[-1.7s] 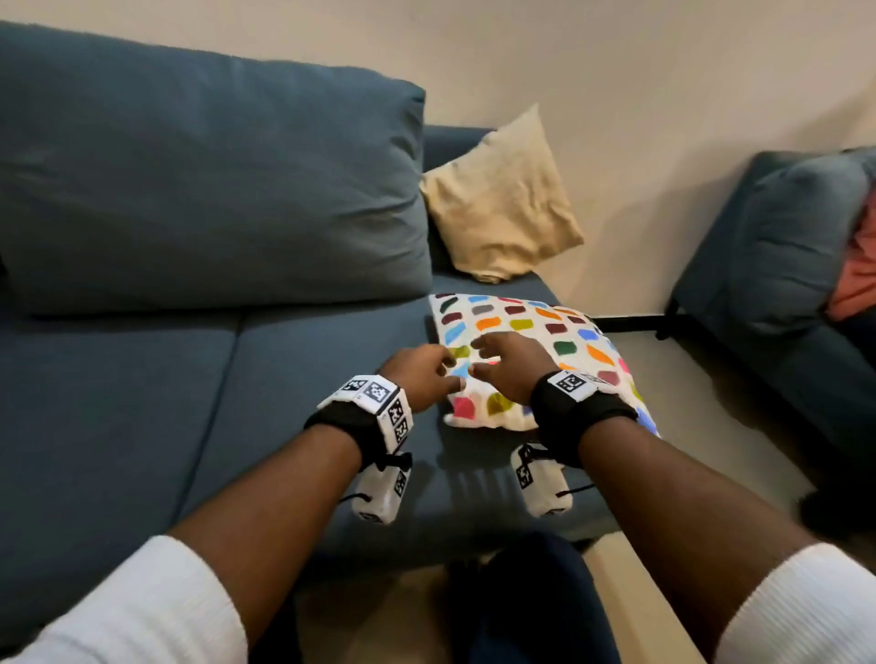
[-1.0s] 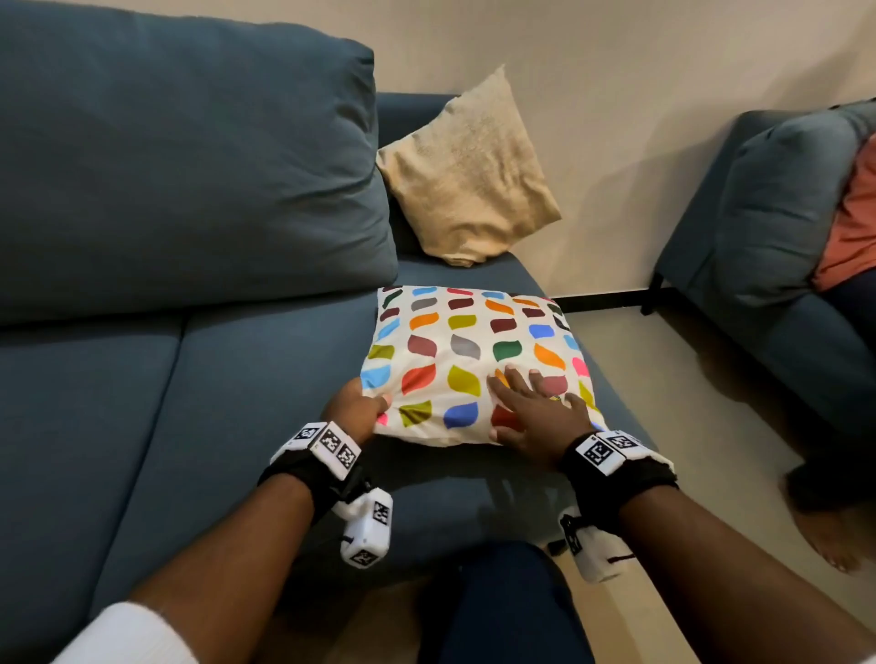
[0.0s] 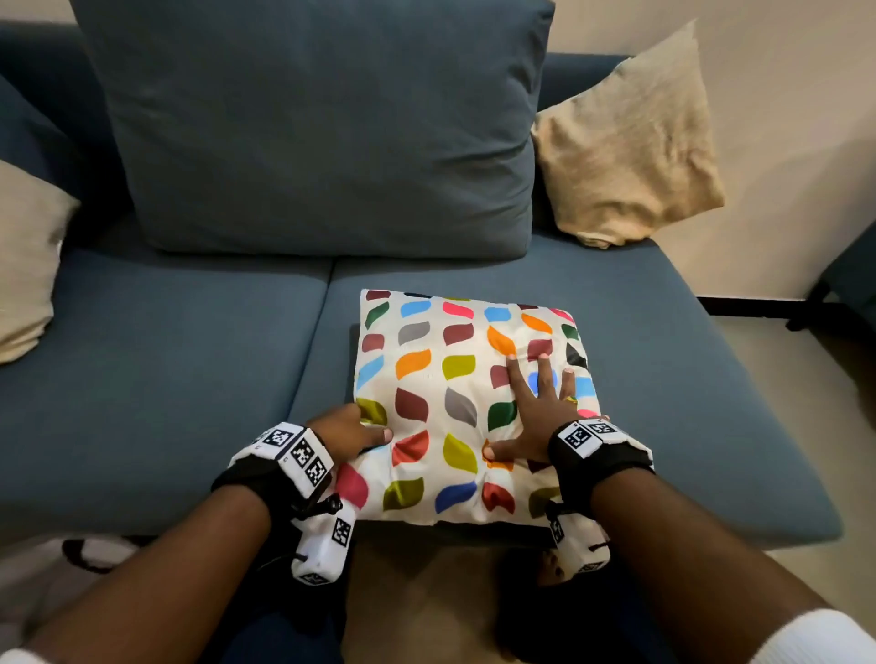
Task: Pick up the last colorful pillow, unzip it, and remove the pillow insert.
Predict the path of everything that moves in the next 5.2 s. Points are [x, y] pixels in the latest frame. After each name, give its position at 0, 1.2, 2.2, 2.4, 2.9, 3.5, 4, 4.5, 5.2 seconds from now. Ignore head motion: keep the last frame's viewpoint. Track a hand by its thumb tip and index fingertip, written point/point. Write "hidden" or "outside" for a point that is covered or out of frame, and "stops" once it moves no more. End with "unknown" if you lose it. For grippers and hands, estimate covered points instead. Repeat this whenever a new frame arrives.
colorful patterned pillow cover: [468, 404] [444, 352] [437, 417] [432, 421] [427, 411] [439, 403] [471, 410] [477, 414] [458, 415]
left hand: [399, 432]/[387, 429] [332, 309]/[304, 286] [342, 350]/[341, 346] [336, 361]/[343, 347] [349, 356]/[352, 343] [346, 349]/[348, 348] [462, 365]/[438, 327] [455, 376]/[433, 339] [411, 342]/[411, 331]
right hand: [479, 452]/[513, 352] [544, 304]/[539, 311] [355, 348]/[343, 340] [334, 348]/[343, 337] [352, 333]/[354, 332] [481, 324]/[479, 333] [495, 322]/[495, 328] [586, 343]/[582, 345] [446, 406]/[464, 327]

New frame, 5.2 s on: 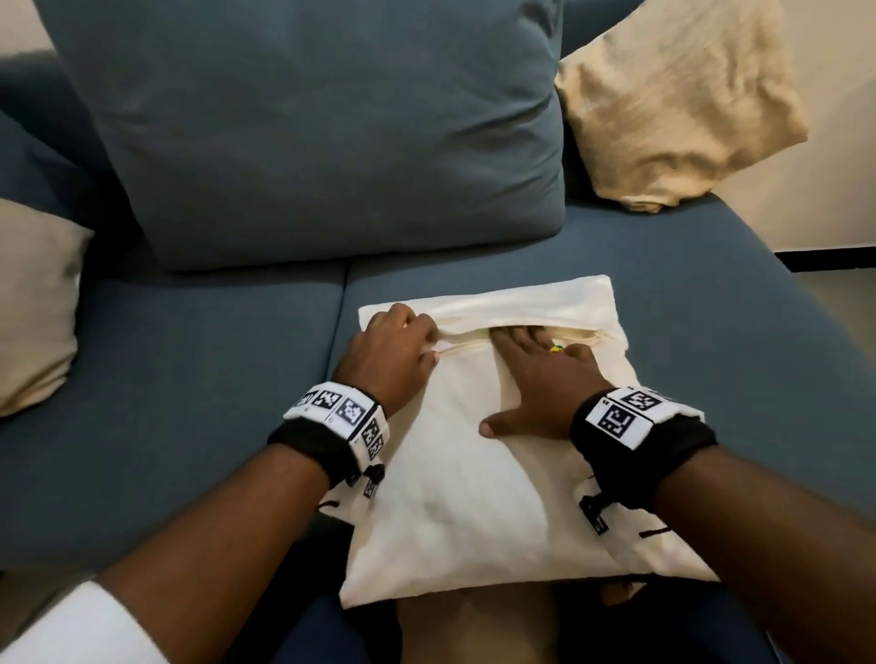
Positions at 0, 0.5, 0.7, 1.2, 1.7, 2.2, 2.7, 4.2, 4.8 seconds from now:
colorful patterned pillow cover: [493, 445] [476, 438] [480, 435] [442, 406] [447, 468] [481, 502] [548, 526] [577, 498] [555, 521]
white pillow insert: hidden [434, 339] [436, 331] [410, 293] [429, 349] [471, 385] [759, 405] [604, 363] [647, 432]
left hand: [433, 355]/[432, 340] [388, 330]/[411, 316] [389, 325]/[422, 310] [354, 324]/[362, 226] [384, 357]/[378, 289] [357, 347]/[353, 310] [528, 349]/[481, 333] [534, 335]/[559, 267] [503, 333]/[530, 326]
right hand: [479, 430]/[493, 331] [478, 443]/[477, 341] [484, 439]/[486, 326] [489, 279]/[448, 234] [463, 369]/[444, 287] [622, 442]/[524, 377] [545, 367]/[572, 262] [578, 366]/[610, 293] [612, 411]/[617, 266]

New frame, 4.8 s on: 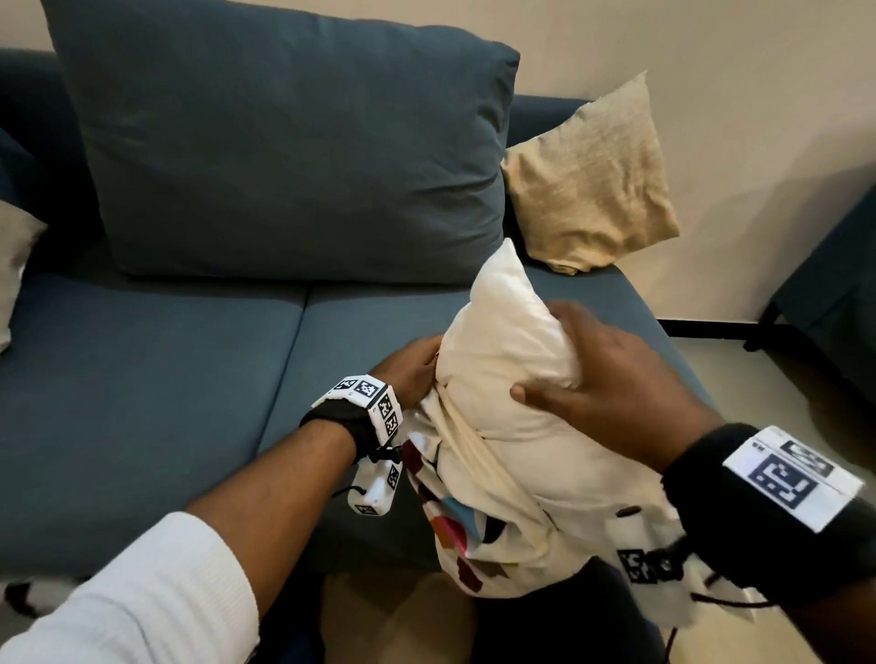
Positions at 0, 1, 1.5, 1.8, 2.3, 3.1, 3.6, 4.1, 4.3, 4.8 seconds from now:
colorful patterned pillow cover: [479, 507] [471, 454] [491, 405] [480, 420] [501, 431] [478, 436] [466, 436] [490, 448] [491, 446] [500, 441]
white pillow insert: [541, 411] [478, 306] [489, 289] [469, 301] [460, 335] [417, 352] [404, 349] [436, 350] [462, 335] [530, 317]
left hand: [449, 353]/[469, 350] [455, 396]/[418, 352] [440, 389]/[410, 345] [461, 386]/[408, 318] [373, 379]/[359, 321] [423, 298]/[407, 291] [380, 284]/[377, 281] [461, 314]/[473, 281] [467, 328]/[502, 258] [429, 382]/[423, 355]
right hand: [520, 396]/[528, 302] [459, 396]/[428, 295] [489, 252]/[505, 258] [443, 315]/[443, 271] [546, 355]/[564, 307] [491, 380]/[493, 331] [518, 408]/[511, 360] [482, 394]/[498, 317] [509, 323]/[528, 282] [614, 332]/[621, 324]

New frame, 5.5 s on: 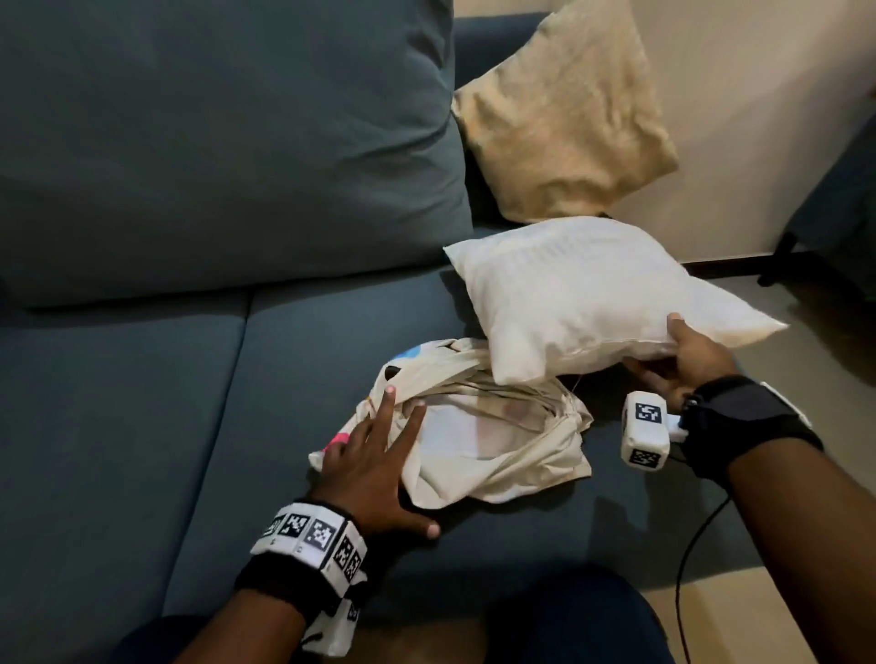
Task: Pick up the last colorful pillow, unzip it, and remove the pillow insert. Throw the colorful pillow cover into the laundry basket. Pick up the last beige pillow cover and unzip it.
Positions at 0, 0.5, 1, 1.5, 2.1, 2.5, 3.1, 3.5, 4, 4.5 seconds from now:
colorful patterned pillow cover: [465, 424] [477, 425] [249, 470] outside outside outside stops
white pillow insert: [595, 294] [562, 322] stops
beige pillow cover: hidden hidden hidden hidden hidden hidden hidden hidden outside [279, 544]
left hand: [443, 528]/[421, 400] [406, 428]/[414, 386] [148, 603]/[162, 552] outside outside outside unknown
right hand: [666, 315]/[654, 333] [571, 428]/[580, 442] [221, 593]/[203, 446] outside outside outside unknown

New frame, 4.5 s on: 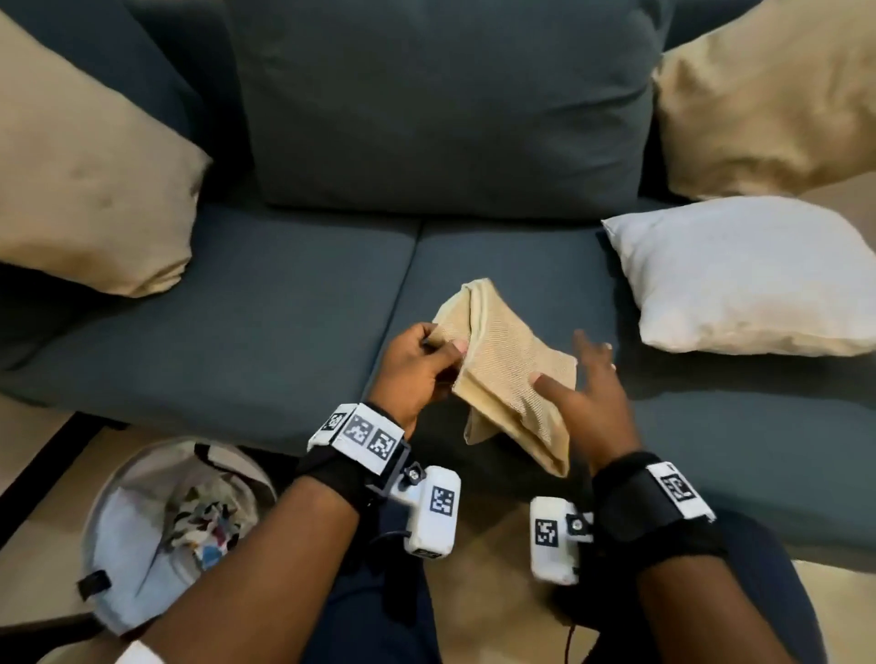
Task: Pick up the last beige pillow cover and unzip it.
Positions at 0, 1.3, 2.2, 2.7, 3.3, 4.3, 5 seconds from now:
beige pillow cover: [504, 370] [507, 366] [519, 354] [513, 214] [496, 304] [513, 384] [510, 386]
left hand: [461, 342]/[458, 336] [568, 398]/[541, 385] [523, 286]/[526, 266] [433, 170]/[418, 188] [589, 219]/[574, 214] [548, 320]/[548, 322] [546, 326]/[540, 328]
right hand: [526, 382]/[558, 335] [586, 334]/[555, 336] [538, 275]/[553, 273] [691, 9]/outside [627, 242]/[616, 237] [568, 331]/[574, 322] [557, 325]/[563, 322]

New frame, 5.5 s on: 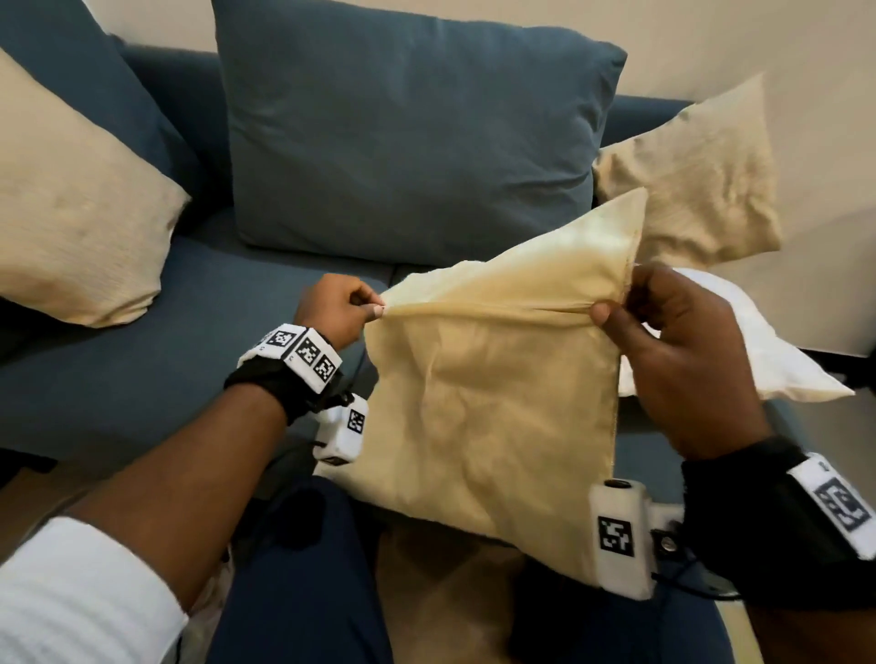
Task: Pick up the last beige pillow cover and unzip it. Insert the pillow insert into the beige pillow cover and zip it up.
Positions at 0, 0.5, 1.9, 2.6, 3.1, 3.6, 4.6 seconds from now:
white pillow insert: [746, 342] [746, 342] [746, 342] [746, 342] [746, 342] [746, 342] [617, 277]
beige pillow cover: [500, 397] [506, 390] [511, 344] [431, 341] [428, 376] [420, 384] [410, 380]
left hand: [380, 313]/[380, 314] [326, 286]/[331, 287] [295, 204]/[292, 199] [339, 240]/[343, 231] [316, 374]/[286, 385] [282, 408]/[263, 409] [456, 387]/[481, 371]
right hand: [596, 305]/[597, 299] [684, 310]/[690, 294] [738, 280]/[707, 239] [548, 250]/[549, 239] [513, 403]/[533, 391] [529, 448]/[550, 426] [648, 332]/[631, 268]

